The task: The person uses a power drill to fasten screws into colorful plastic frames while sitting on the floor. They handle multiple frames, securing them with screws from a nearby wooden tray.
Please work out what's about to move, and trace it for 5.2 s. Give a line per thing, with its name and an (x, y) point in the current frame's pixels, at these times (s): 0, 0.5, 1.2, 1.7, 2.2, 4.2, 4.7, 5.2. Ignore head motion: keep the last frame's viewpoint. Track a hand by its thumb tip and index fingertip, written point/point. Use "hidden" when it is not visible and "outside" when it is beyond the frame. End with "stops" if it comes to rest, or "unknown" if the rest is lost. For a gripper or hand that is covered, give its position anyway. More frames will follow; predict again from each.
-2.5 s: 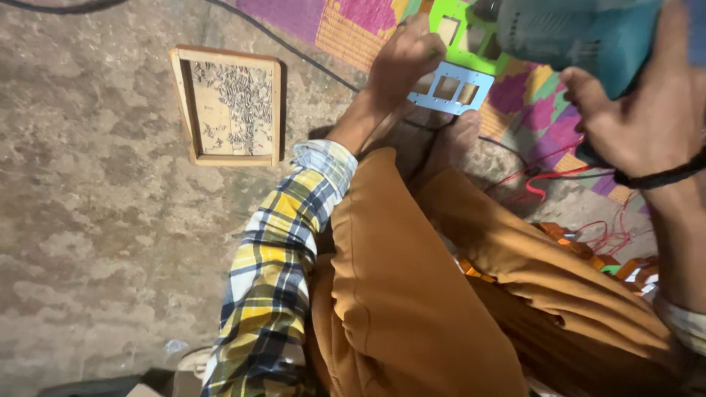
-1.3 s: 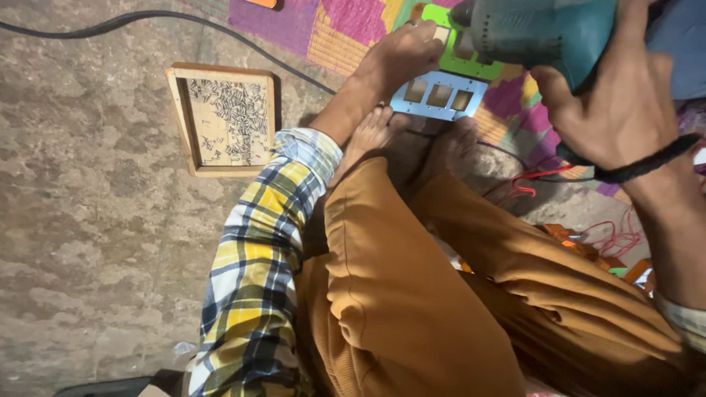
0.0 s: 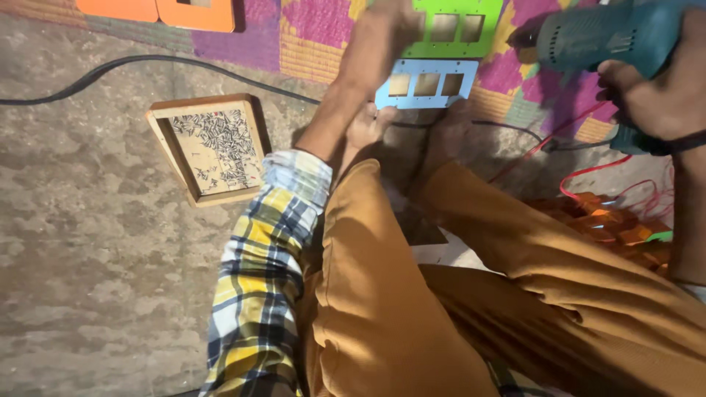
teal power drill: (612, 39) (591, 46) (577, 30) (567, 62) (566, 59) (555, 88) (539, 79) (540, 74)
lime green frame box: (450, 28) (450, 28) (450, 28) (450, 28) (423, 35) hidden hidden hidden
left hand: (387, 14)/(383, 24) (416, 9)/(397, 19) (183, 136)/(185, 128) (377, 129)/(380, 47) (385, 109)/(427, 41) unknown
right hand: (605, 65)/(643, 35) (592, 71)/(624, 35) (580, 80)/(584, 78) (563, 93)/(602, 56) (561, 86)/(600, 47) (544, 98)/(552, 102) (542, 92)/(547, 95) (550, 88)/(571, 76)

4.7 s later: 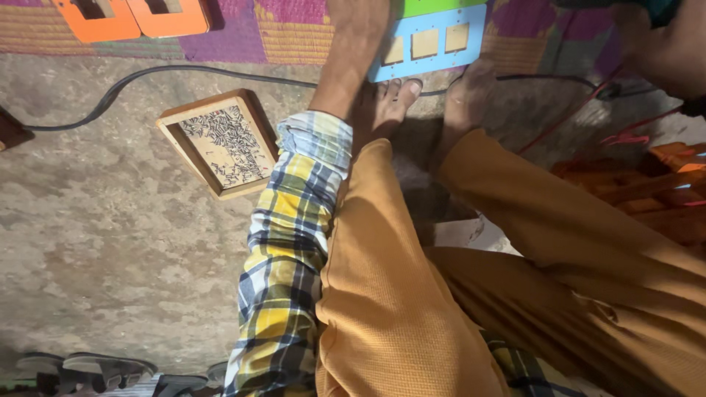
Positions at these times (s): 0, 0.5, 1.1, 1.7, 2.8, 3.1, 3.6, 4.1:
teal power drill: (629, 7) outside outside outside outside outside outside outside
light blue frame box: hidden hidden (441, 46) (441, 46) (441, 46) (450, 41) (463, 42) (455, 15)
right hand: (632, 23)/(640, 27) (646, 16)/outside outside outside outside (689, 2)/outside outside outside

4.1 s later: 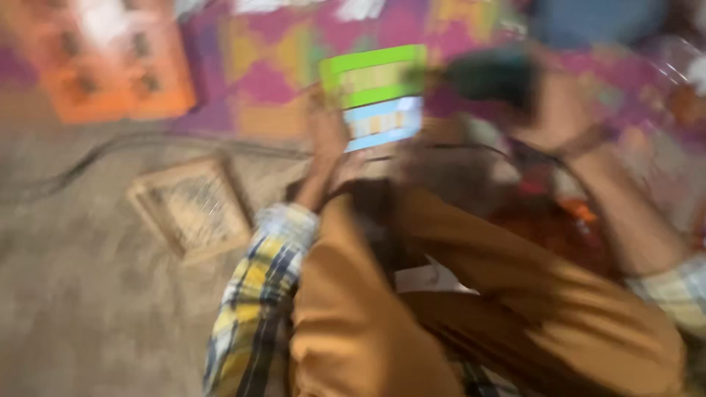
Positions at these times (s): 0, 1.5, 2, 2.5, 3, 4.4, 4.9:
teal power drill: (491, 75) (508, 119) (466, 121) (552, 148) (552, 148) (552, 148) (507, 138)
lime green frame box: (373, 77) hidden (105, 138) (186, 94) (273, 45) hidden hidden
light blue frame box: (379, 122) hidden (167, 182) (163, 166) (158, 146) stops
bright green frame box: hidden hidden hidden outside outside (423, 163) (405, 158)
purple frame box: hidden hidden hidden hidden hidden (441, 142) (402, 133)
right hand: (487, 115)/(495, 79) (512, 139)/(526, 127) (507, 124)/(513, 116) (702, 328)/outside outside (429, 161)/(453, 145) (417, 169)/(416, 162)

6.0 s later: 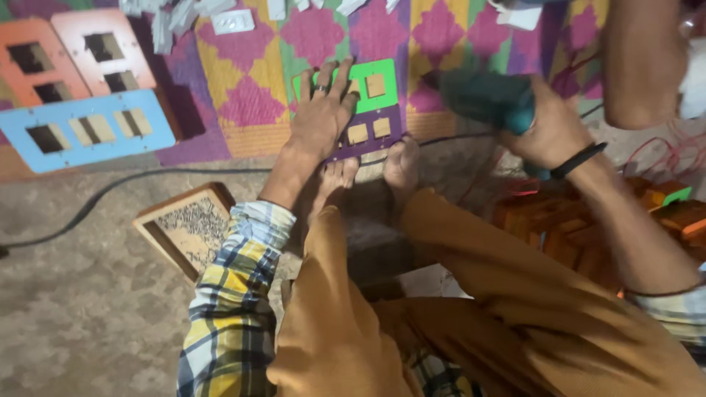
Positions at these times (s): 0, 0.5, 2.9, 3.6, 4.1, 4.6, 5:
teal power drill: (491, 99) (449, 88) (429, 97) (444, 112) (446, 107) (445, 112) (442, 111)
bright green frame box: (347, 88) (306, 95) stops
left hand: (341, 113)/(353, 93) (361, 95)/(357, 75) unknown
right hand: (498, 131)/(518, 71) (446, 128)/(465, 74) (412, 138)/(427, 83) (426, 150)/(447, 104) stops

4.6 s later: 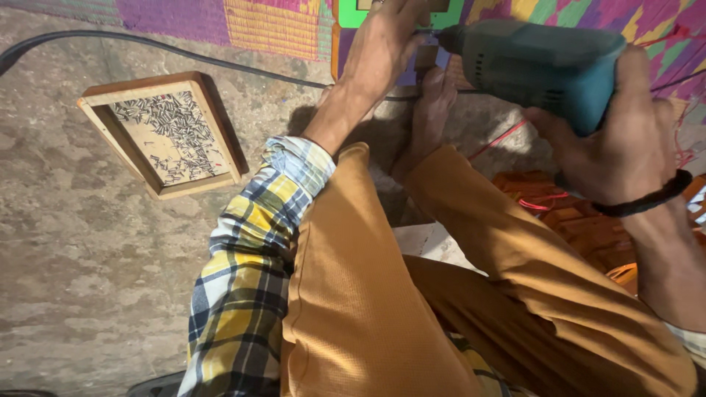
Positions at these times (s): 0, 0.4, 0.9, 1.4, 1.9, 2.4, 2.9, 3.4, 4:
teal power drill: (543, 66) (538, 64) (566, 48) (552, 103) (539, 106) (535, 106) (552, 112) (550, 124) (449, 126)
left hand: (422, 39)/(423, 12) (419, 38)/(419, 14) (425, 30)/(420, 19) outside/(432, 1) (426, 58)/(435, 39) (430, 62)/(438, 47) (430, 84)/(433, 75) (423, 87)/(414, 80) (374, 83)/(368, 60)
right hand: (533, 114)/(596, 59) (532, 115)/(596, 56) (543, 87)/(620, 5) (558, 147)/(599, 83) (540, 156)/(592, 93) (541, 156)/(594, 96) (552, 172)/(599, 83) (564, 168)/(619, 70) (468, 178)/(487, 104)

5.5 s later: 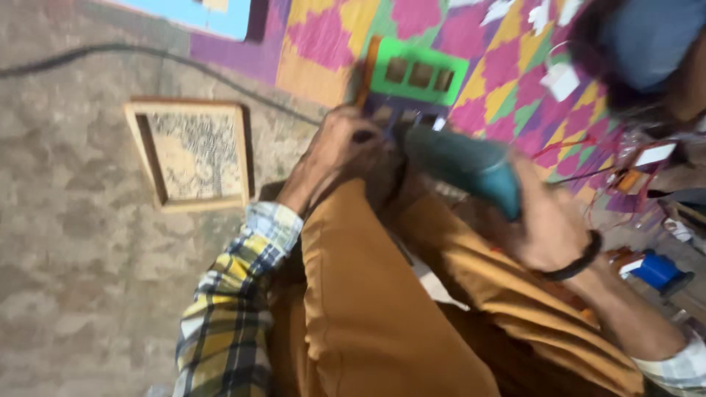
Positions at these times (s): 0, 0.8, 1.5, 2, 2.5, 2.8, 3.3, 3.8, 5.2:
teal power drill: (466, 165) (469, 134) (500, 123) (478, 118) (469, 119) (462, 120) (462, 117) (451, 127) (486, 96)
left hand: (379, 142)/(380, 132) (385, 106)/(382, 93) (389, 109)/(389, 98) (359, 72)/(358, 72) (383, 84)/(379, 72) (380, 87)/(375, 76) (381, 83)/(376, 73) (393, 83)/(384, 70) unknown
right hand: (479, 208)/(497, 143) (475, 172)/(507, 124) (491, 159)/(524, 115) (482, 155)/(512, 107) (472, 156)/(502, 107) (466, 155)/(498, 104) (466, 156)/(497, 106) (456, 168)/(487, 118) (496, 138)/(515, 107)

